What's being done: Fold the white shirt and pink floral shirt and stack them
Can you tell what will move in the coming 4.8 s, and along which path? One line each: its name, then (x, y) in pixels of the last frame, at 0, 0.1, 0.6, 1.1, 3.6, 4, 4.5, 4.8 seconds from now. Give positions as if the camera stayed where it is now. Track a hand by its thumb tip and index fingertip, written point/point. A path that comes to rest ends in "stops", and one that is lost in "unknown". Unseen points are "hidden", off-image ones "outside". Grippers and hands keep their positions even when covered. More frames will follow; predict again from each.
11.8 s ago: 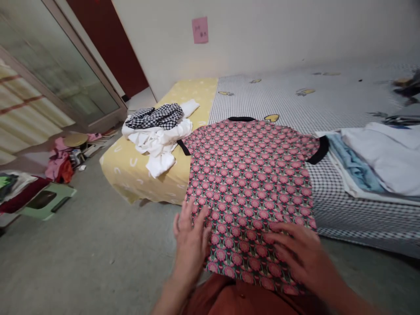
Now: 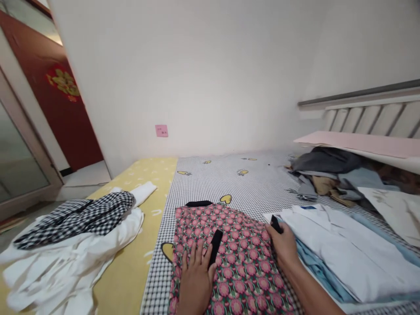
pink floral shirt: (230, 267) (224, 267) (223, 262) (229, 257) outside outside outside outside
left hand: (212, 262)/(212, 244) (213, 263)/(212, 245) (212, 263)/(211, 247) (210, 261)/(211, 244) outside unknown

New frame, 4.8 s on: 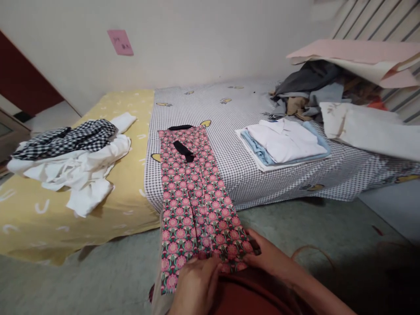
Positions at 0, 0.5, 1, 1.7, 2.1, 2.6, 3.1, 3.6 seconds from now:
pink floral shirt: (196, 199) (195, 193) (192, 175) (187, 167) (188, 174) (191, 176) (192, 189) (197, 203)
left hand: (217, 264)/(222, 263) (176, 231)/(182, 214) unknown
right hand: (242, 259)/(231, 233) (248, 201)/(243, 196) (209, 140)/(203, 136) (196, 141)/(196, 135) (193, 145)/(193, 140) (193, 147)/(194, 141) (213, 178)/(203, 172) (242, 221)/(225, 220)

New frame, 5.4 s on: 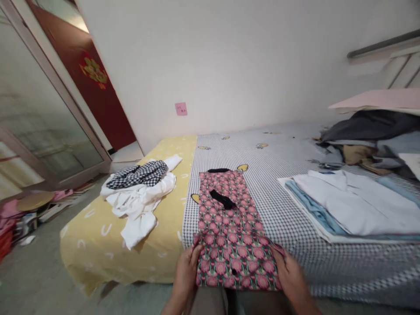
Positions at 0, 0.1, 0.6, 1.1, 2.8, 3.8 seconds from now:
pink floral shirt: (231, 229) (228, 225) (227, 226) (231, 228) (225, 198) (224, 202)
left hand: (203, 242)/(206, 256) (202, 239)/(205, 256) (193, 237)/(196, 244) (180, 261)/(189, 247) (201, 176)/(210, 185) (202, 189)/(195, 189)
right hand: (268, 245)/(261, 244) (264, 242)/(258, 241) (276, 243)/(274, 236) (282, 261)/(265, 247) (237, 177)/(235, 182) (243, 183)/(247, 176)

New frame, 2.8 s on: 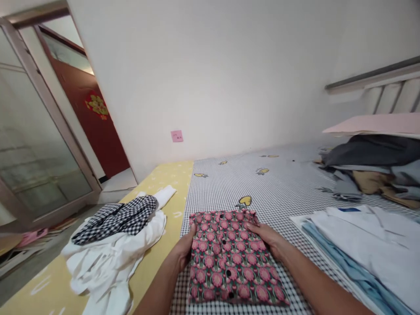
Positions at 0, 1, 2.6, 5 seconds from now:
pink floral shirt: (230, 254) (229, 255) (236, 264) (236, 264)
left hand: (197, 222)/(210, 233) (199, 237)/(191, 234) outside/(193, 279) (208, 300)/(212, 276)
right hand: (243, 222)/(241, 227) (251, 227)/(254, 214) (259, 270)/(251, 244) (302, 276)/(296, 254)

